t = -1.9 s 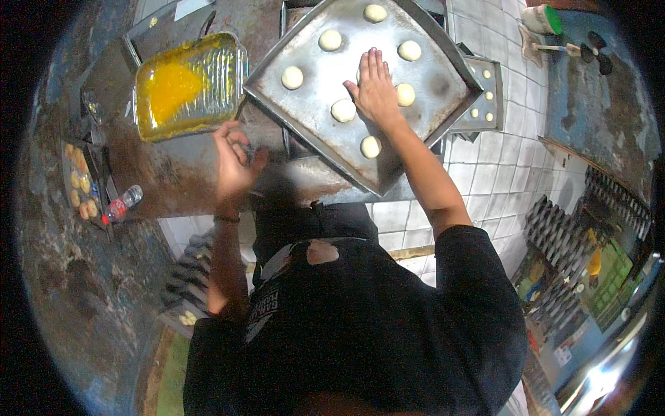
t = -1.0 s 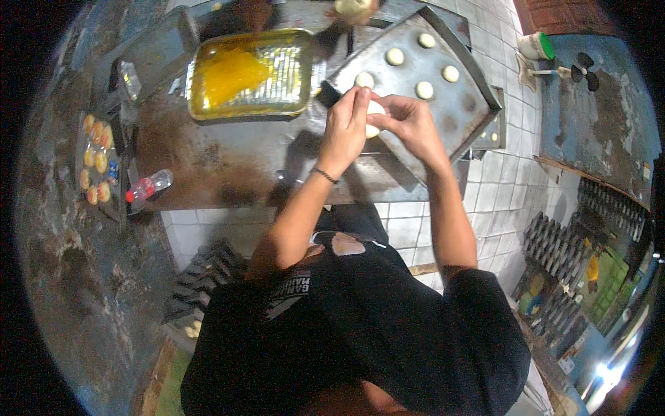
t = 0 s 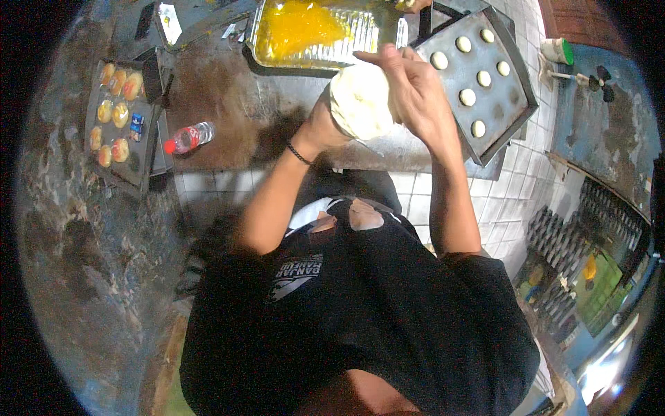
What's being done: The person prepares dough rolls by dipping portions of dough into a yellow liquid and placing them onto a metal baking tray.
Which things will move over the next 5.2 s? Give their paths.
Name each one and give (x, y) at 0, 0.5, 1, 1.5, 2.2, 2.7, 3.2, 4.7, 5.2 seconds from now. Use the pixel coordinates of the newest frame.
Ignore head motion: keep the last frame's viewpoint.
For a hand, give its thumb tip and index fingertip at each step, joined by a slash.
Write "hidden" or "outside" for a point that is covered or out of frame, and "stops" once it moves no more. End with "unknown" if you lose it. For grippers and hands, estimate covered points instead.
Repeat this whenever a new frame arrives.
pale dough ball: (362, 101) (257, 109) (230, 120) (265, 96) (296, 91) (334, 94) (329, 95) (383, 63) (477, 76)
small metal spoon: (357, 107) (350, 76) (343, 49) (326, 67) (357, 140) (359, 146) stops
left hand: (379, 130)/(374, 82) (268, 115)/(250, 95) (245, 131)/(226, 116) (280, 102)/(267, 89) (320, 96)/(307, 83) (352, 115)/(351, 88) (319, 84)/(335, 78) (406, 58)/(391, 30) (498, 68)/(491, 57)
right hand: (377, 65)/(372, 70) (371, 128)/(366, 115) (351, 58)/(342, 44) (350, 67)/(339, 68) (364, 135)/(369, 123) (350, 98)/(349, 81) (334, 115)/(330, 80) (412, 80)/(403, 66) (503, 100)/(485, 83)

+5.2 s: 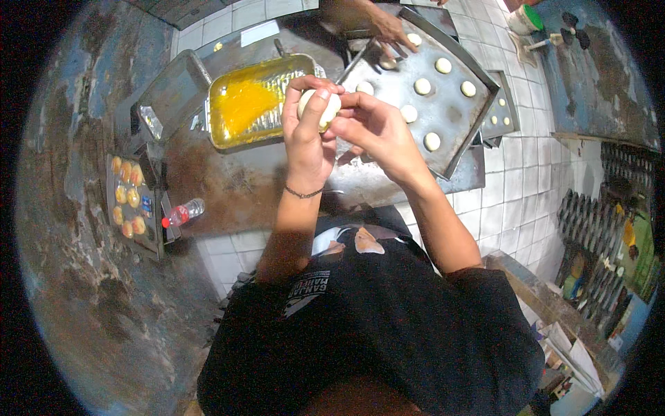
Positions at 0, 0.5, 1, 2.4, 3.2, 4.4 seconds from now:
pale dough ball: (319, 108) (373, 101) (430, 111) (440, 118) (487, 85) hidden
left hand: (322, 92)/(319, 84) (414, 91)/(400, 74) (483, 119)/(463, 67) (361, 158)/(342, 133) (321, 253)/(317, 243) (321, 280)/(318, 270)
right hand: (334, 122)/(329, 111) (397, 114)/(386, 107) (448, 116)/(439, 102) (446, 104)/(450, 96) (430, 220)/(428, 215) (413, 245)/(404, 230)

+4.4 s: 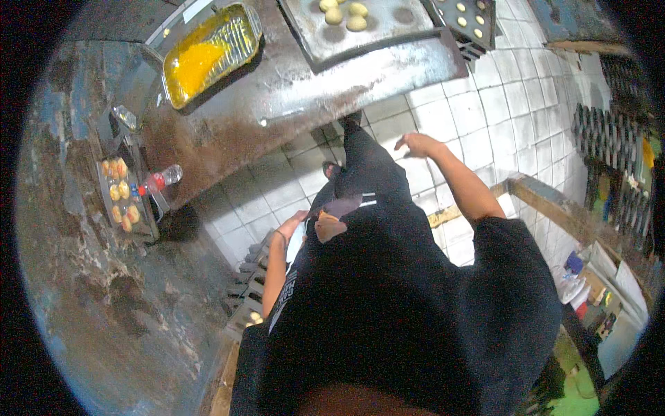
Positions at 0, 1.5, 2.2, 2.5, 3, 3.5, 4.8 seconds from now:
pale dough ball: (357, 9) (192, 34) (175, 89) (193, 117) (168, 156) (155, 163) (172, 118)
small metal spoon: (279, 109) hidden hidden hidden hidden (218, 76) (210, 118)
left hand: (310, 219)/(306, 209) (147, 41)/(180, 36) (184, 99)/(175, 77) (201, 125)/(180, 108) (188, 163)/(173, 157) (174, 166)/(154, 164) (184, 117)/(178, 110)
right hand: (404, 157)/(390, 143) (171, 41)/(181, 34) (131, 85)/(147, 78) (228, 88)/(237, 89) (246, 83)/(240, 79) (226, 72)/(220, 71) (221, 119)/(218, 95)

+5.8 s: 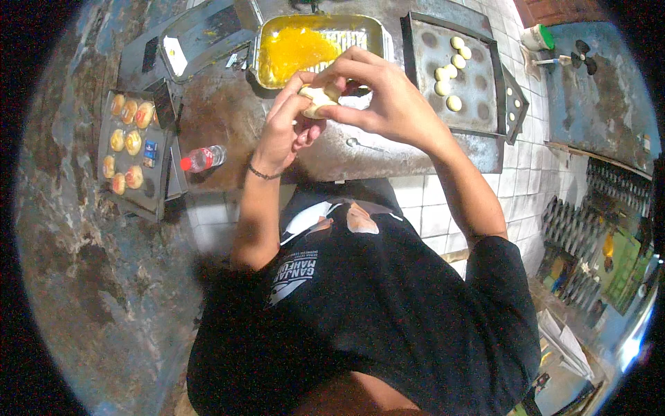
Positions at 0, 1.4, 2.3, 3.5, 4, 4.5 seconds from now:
pale dough ball: (317, 101) (538, 83) (481, 81) stops
pale dough ball: (458, 61) (458, 61) (458, 61) (459, 86) (417, 83) (367, 103)
left hand: (306, 92)/(323, 83) (521, 97)/(516, 56) (444, 124)/(432, 85) (469, 61)/(469, 74) (427, 46)/(438, 58) (384, 117)/(370, 83)
right hand: (327, 111)/(325, 84) (505, 117)/(496, 102) (470, 84)/(477, 75) (477, 88)/(472, 81) (445, 51)/(436, 59) (376, 74)/(376, 73)

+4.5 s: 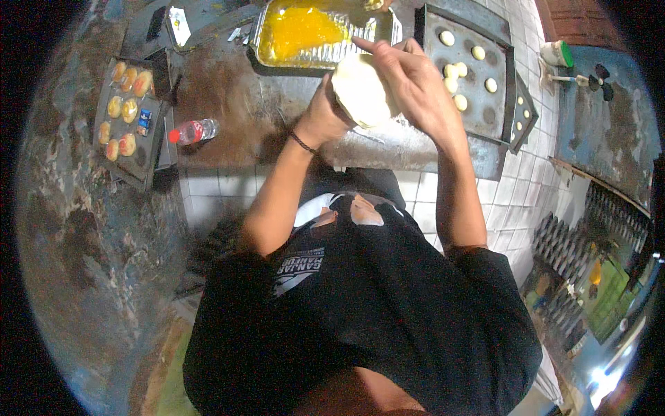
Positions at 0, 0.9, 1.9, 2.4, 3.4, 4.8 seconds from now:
pale dough ball: (364, 90) (239, 110) (275, 79) (302, 88) (327, 74) (512, 102)
small metal spoon: hidden (309, 55) (288, 73) (355, 135) stops
left hand: (376, 107)/(367, 70) (251, 109)/(247, 99) (289, 83)/(277, 70) (315, 100)/(310, 81) (304, 70)/(328, 58) (527, 111)/(532, 82)
right hand: (371, 60)/(374, 59) (326, 62)/(317, 52) (327, 92)/(307, 75) (336, 119)/(345, 90) (341, 80)/(336, 55) (535, 145)/(535, 120)

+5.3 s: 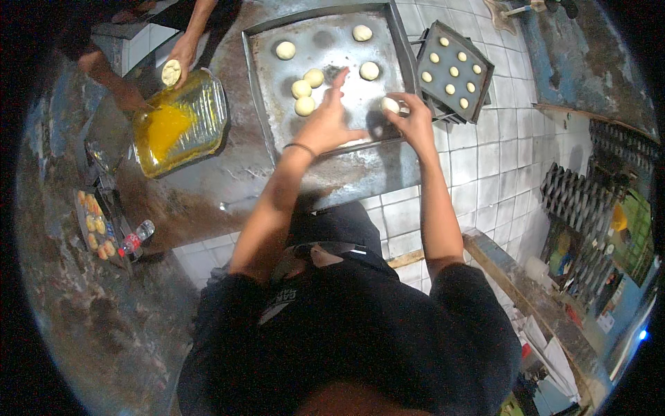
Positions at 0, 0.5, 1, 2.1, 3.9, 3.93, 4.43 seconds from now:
pale dough ball: (324, 119) (324, 119) (324, 118) (133, 232) (138, 225) (138, 223) (140, 213)
small metal spoon: (235, 204) (235, 204) (235, 204) (235, 204) (170, 158) (165, 163) (166, 208)
left hand: (361, 135)/(347, 72) (271, 182)/(242, 145) (276, 168)/(259, 135) (117, 218)/(128, 204) (150, 219)/(145, 216) (151, 218)/(146, 215) (150, 211)/(147, 206)
right hand: (388, 114)/(391, 98) (362, 105)/(384, 85) (330, 125)/(328, 122) (120, 209)/(128, 209) (176, 153)/(177, 154) (172, 157)/(173, 158) (184, 215)/(172, 210)

